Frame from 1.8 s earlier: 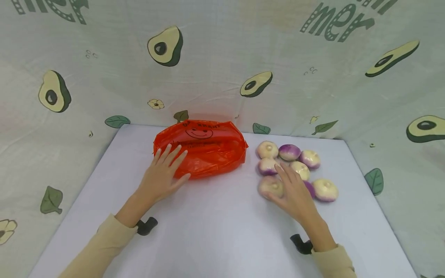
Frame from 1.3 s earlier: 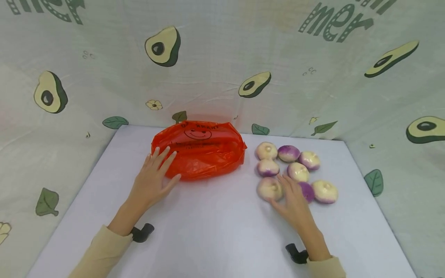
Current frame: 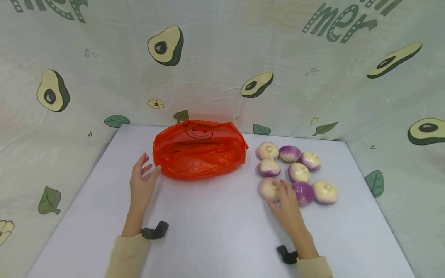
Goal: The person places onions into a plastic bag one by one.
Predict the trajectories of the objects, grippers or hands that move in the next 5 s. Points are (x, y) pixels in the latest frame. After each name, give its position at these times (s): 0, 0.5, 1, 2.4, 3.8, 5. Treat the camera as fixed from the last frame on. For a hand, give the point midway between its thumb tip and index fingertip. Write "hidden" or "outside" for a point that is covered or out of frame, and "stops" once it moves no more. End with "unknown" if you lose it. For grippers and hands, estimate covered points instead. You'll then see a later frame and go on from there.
white and purple onion: (270, 189) (271, 189) (271, 188) (248, 164) (191, 161) (177, 174)
left hand: (150, 159) (152, 150) (154, 151) (154, 156) (154, 162) (152, 172)
right hand: (273, 193) (274, 192) (275, 192) (250, 167) (190, 162) (175, 173)

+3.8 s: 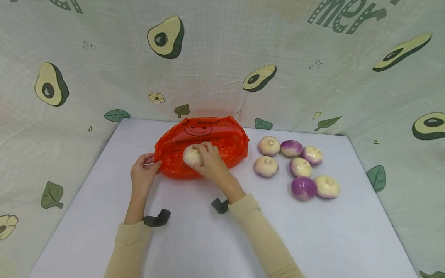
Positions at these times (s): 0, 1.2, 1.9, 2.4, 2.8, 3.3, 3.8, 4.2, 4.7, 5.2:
white and purple onion: (193, 156) (179, 170) stops
left hand: (156, 158) (153, 167) (154, 168) (153, 168) stops
right hand: (191, 157) (177, 168) (188, 163) (211, 160) (236, 158) (256, 160) (269, 162) (271, 165) stops

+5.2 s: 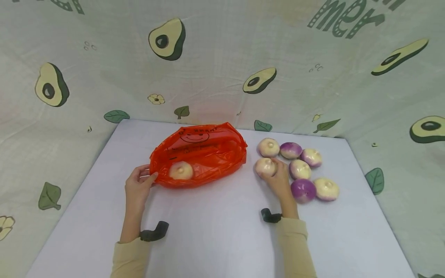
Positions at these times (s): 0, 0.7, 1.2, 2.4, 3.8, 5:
white and purple onion: (266, 168) (265, 168) (266, 168) (245, 159) (206, 164) (194, 168)
right hand: (269, 167) (268, 168) (269, 167) (247, 159) (203, 164) (190, 171)

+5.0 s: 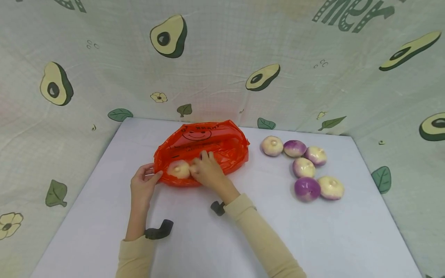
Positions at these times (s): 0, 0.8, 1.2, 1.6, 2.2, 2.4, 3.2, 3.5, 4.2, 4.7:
right hand: (192, 169) (192, 168) (195, 170) (190, 169) (190, 167) (197, 165) (250, 172) (270, 174) (305, 183) (313, 188)

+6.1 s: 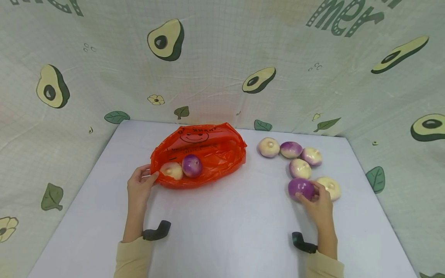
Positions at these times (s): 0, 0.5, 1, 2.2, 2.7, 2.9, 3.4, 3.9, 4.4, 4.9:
purple and white onion: (301, 189) (298, 190) (283, 187) (244, 160) (226, 154) (221, 152) (212, 150) (208, 155) (211, 160) (209, 162)
right hand: (309, 189) (306, 190) (289, 187) (248, 161) (228, 154) (221, 153) (211, 149) (208, 153) (210, 159) (208, 161)

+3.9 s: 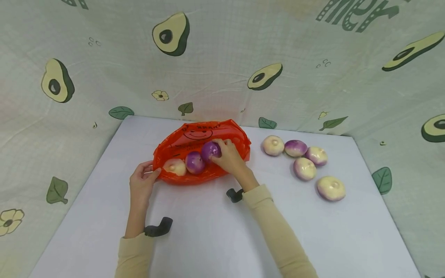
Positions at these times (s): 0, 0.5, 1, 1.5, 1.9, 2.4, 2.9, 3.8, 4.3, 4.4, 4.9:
purple and white onion: (211, 152) (215, 157) (213, 159) (210, 162) (215, 166) (218, 166) stops
right hand: (212, 150) (214, 156) (212, 159) (210, 166) (217, 167) (230, 153) (256, 151) (290, 159) (304, 164) (306, 164) (307, 168)

